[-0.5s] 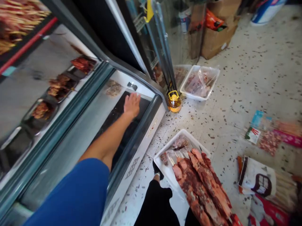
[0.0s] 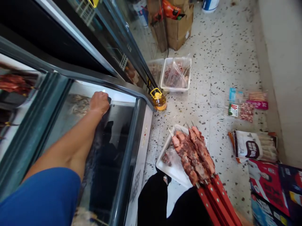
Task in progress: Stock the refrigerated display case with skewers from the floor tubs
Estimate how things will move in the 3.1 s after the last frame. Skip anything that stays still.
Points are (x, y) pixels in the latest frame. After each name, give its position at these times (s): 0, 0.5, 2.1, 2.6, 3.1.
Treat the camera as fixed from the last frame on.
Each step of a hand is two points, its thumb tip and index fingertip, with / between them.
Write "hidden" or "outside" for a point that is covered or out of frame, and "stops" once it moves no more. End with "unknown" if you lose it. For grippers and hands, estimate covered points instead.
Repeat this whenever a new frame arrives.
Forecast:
bunch of red-handled meat skewers: hidden (171, 136) (112, 117) stops
sliding glass lid: (97, 157) (81, 201) (60, 196) stops
left hand: (105, 99)/(108, 98) (93, 145)/(98, 142) (121, 120)/(119, 120) (128, 121)/(129, 122) (128, 125)/(126, 125)

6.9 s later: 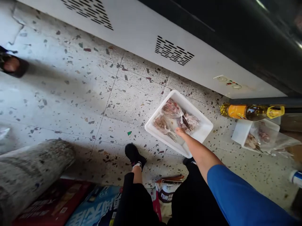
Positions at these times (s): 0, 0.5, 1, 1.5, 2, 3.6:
clear bag of pale meat skewers: (165, 125) (166, 126) (196, 137) hidden hidden hidden
right hand: (175, 132)/(177, 131) (169, 136)/(171, 136) (213, 160)/(209, 157) unknown

